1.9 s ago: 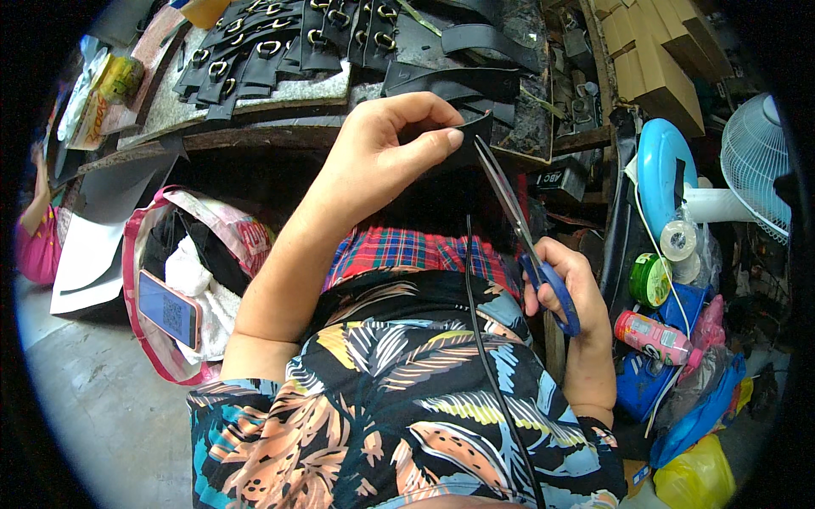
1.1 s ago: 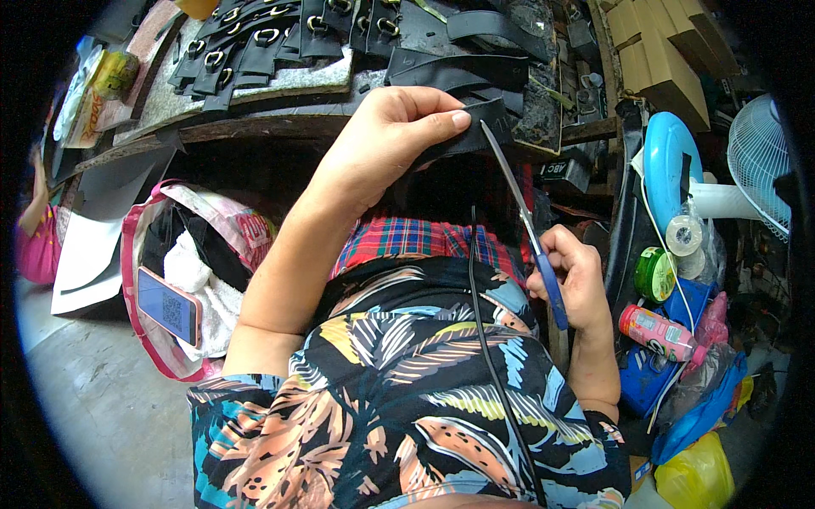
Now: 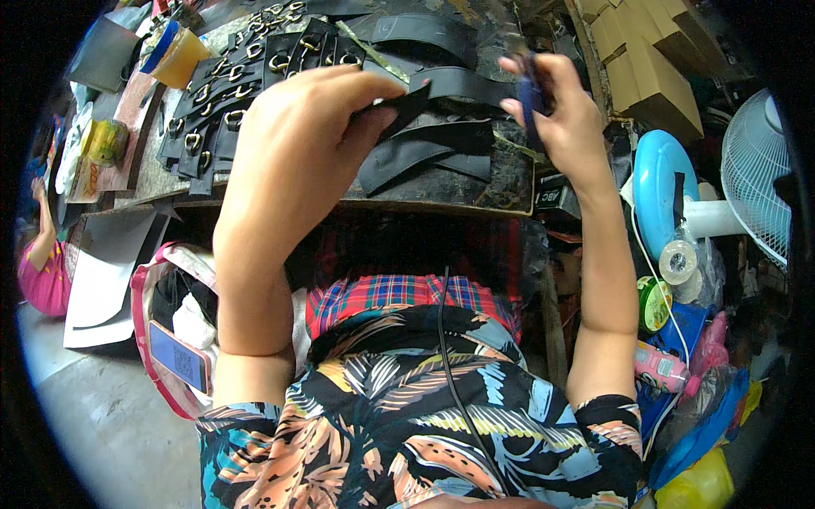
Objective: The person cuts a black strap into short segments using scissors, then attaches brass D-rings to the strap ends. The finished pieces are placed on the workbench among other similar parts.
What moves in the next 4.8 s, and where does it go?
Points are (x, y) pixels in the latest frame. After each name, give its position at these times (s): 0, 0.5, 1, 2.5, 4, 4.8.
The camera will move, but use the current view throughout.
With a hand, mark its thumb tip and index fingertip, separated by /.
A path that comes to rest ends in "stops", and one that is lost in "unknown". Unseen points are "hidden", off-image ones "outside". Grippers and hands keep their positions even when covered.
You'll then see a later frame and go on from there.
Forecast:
blue-handled scissors: (528, 83) (636, 62) (520, 210) (521, 304) (643, 275) (558, 212)
black leather strap: (405, 109) (438, 36) (380, 86) stops
black leather strap: (467, 87) (555, 78) (432, 227) (417, 247) (485, 288) (443, 262)
left hand: (388, 113)/(390, 90) (424, 57)/(422, 35) (451, 209)/(460, 187) (423, 236)/(429, 220) (452, 332)/(486, 243) (457, 289)/(462, 263)
right hand: (511, 103)/(531, 70) (583, 109)/(606, 74) (474, 273)/(502, 236) (528, 358)/(528, 330) (499, 282)/(538, 249) (486, 286)/(504, 244)

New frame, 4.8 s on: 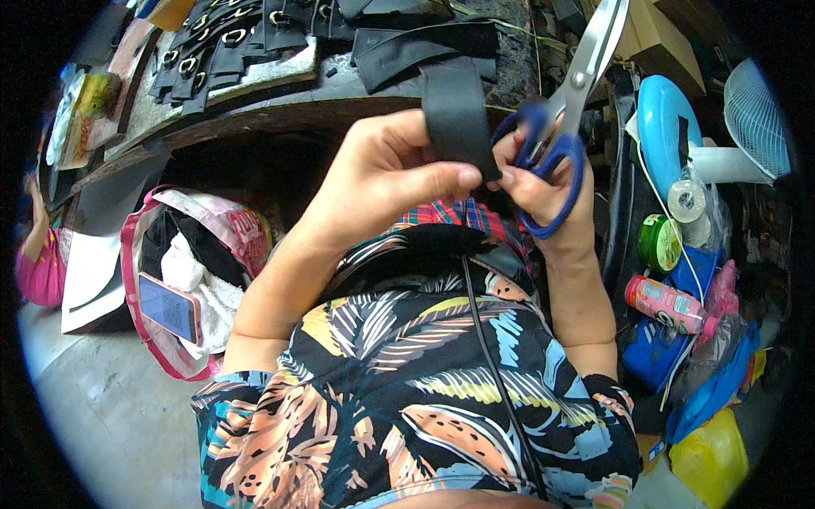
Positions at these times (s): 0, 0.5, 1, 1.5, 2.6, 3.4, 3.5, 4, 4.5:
blue-handled scissors: (569, 104) (515, 218) (515, 221) (513, 221) (606, 94) (511, 155) (504, 177) (510, 199) (506, 194)
black leather strap: (458, 115) (396, 82) (396, 86) (401, 85) (457, 101) (434, 98) (427, 99) (418, 97) (416, 94)
left hand: (470, 174)/(473, 150) (419, 122)/(423, 107) (418, 125)/(422, 114) (425, 124)/(427, 103) (387, 99)/(366, 56) (426, 115)/(428, 106) (419, 106)/(423, 101) (416, 116)/(414, 91) (424, 101)/(426, 77)
right hand: (501, 180)/(515, 141) (544, 286)/(517, 248) (509, 286)/(517, 252) (517, 277)/(517, 253) (525, 178)/(543, 118) (505, 227)/(516, 192) (501, 244)/(508, 210) (529, 260)/(520, 231) (515, 257)/(517, 228)

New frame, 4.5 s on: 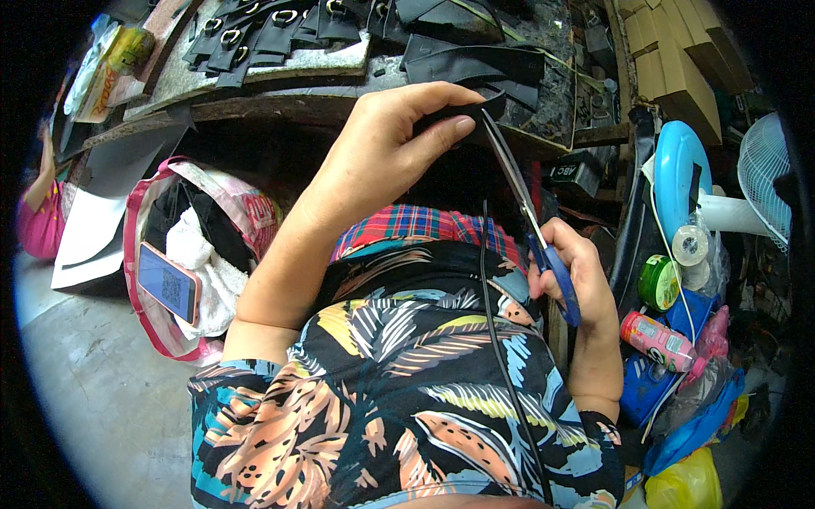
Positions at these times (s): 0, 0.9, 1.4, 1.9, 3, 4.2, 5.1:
blue-handled scissors: (531, 220) (533, 221) (555, 234) (538, 233) (600, 161) (541, 231) (538, 228)
black leather strap: (466, 111) (468, 125) (465, 108) (477, 131) (484, 116) (501, 106) (508, 110)
left hand: (474, 120)/(477, 96) (461, 101)/(476, 115) (453, 100)/(466, 98) (466, 128)/(473, 118) (480, 129)/(484, 105) (466, 102)/(477, 98) (472, 103)/(481, 116)
right hand: (534, 283)/(534, 254) (522, 278)/(531, 256) (573, 299)/(551, 276) (527, 288)/(543, 264) (549, 231)/(569, 191) (576, 303)/(530, 274) (521, 289)/(535, 269)

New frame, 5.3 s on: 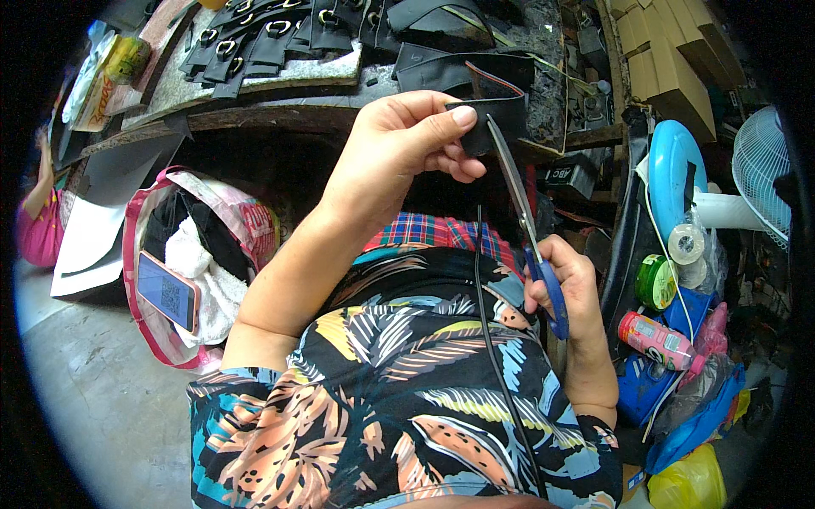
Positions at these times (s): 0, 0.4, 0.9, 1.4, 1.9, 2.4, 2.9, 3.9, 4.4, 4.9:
blue-handled scissors: (530, 232) (533, 228) (636, 146) (617, 120) (602, 119) (549, 212) (532, 231) (522, 221) (576, 218) (603, 134)
black leather strap: (500, 117) (497, 117) (506, 165) (508, 166) (506, 173) (489, 110) (510, 107) (502, 106) (493, 119) (507, 148)
left hand: (465, 111)/(472, 121) (455, 104)/(465, 109) (448, 137)/(454, 128) (503, 164)/(499, 148) (482, 165)/(483, 157) (461, 114)/(465, 108) (467, 126)/(473, 104) (465, 108)/(475, 109) (460, 92)/(465, 107) (516, 165)/(522, 138)
right hand: (511, 285)/(529, 268) (519, 287)/(537, 264) (571, 176)/(593, 147) (537, 172)/(562, 142) (536, 178)/(563, 135) (557, 295)/(537, 248) (538, 298)/(526, 265) (520, 277)/(518, 259) (572, 294)/(569, 252) (516, 187)/(555, 162)

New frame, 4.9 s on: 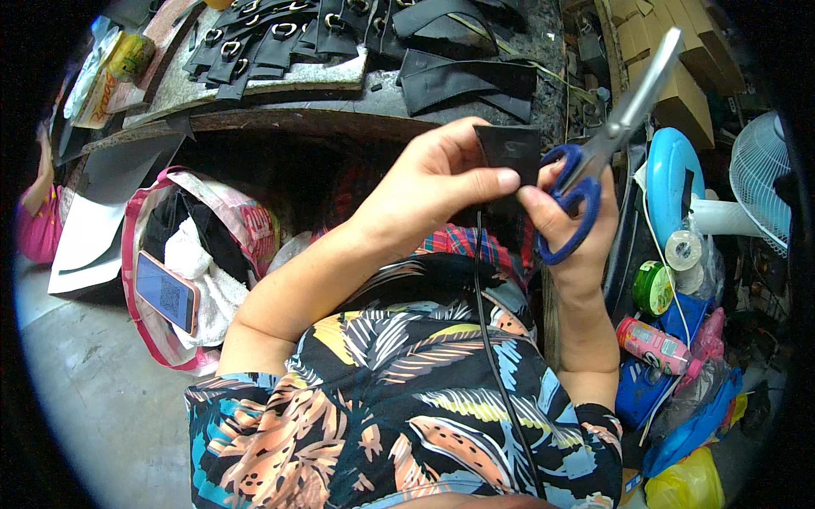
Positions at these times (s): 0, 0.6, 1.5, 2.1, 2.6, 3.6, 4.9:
blue-handled scissors: (604, 143) (529, 219) (525, 219) (604, 108) (587, 47) outside outside
black leather strap: (509, 155) (454, 121) (448, 135) (465, 125) (487, 90) (484, 53) (484, 53)
left hand: (518, 173)/(524, 146) (452, 120)/(457, 95) (446, 111)/(455, 111) (449, 128)/(444, 103) (438, 102)/(418, 99) (430, 29)/outside (447, 46)/(447, 27)
right hand: (518, 194)/(556, 169) (530, 280)/(540, 254) (519, 274)/(534, 256) (515, 190)/(544, 141) (538, 116)/(566, 97) (546, 23)/(566, 21) (518, 24)/outside

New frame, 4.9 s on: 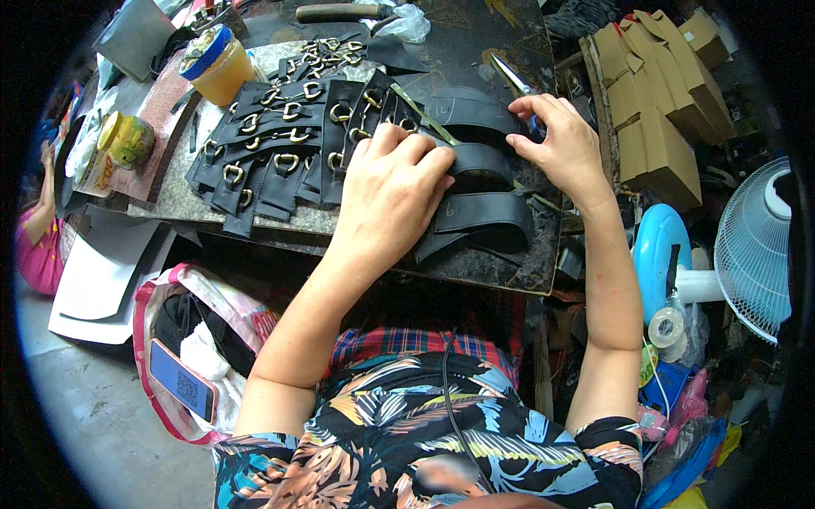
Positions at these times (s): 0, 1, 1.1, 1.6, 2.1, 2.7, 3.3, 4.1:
black leather strap: (474, 108) (481, 122) (481, 139) (488, 200) (503, 239) (508, 170) (480, 106) (480, 106)
left hand: (446, 180)/(447, 160) (460, 180)/(446, 150) (468, 169)/(452, 133) (482, 197)/(477, 160) (482, 268)/(485, 217) (406, 198)/(412, 167) (377, 186)/(380, 169) (427, 263)/(438, 246)
right hand: (516, 137)/(518, 107) (514, 176)/(537, 136) (494, 204)/(521, 165) (483, 229)/(484, 217) (536, 218)/(538, 196) (576, 194)/(577, 174) (529, 114)/(535, 92) (493, 204)/(497, 157)

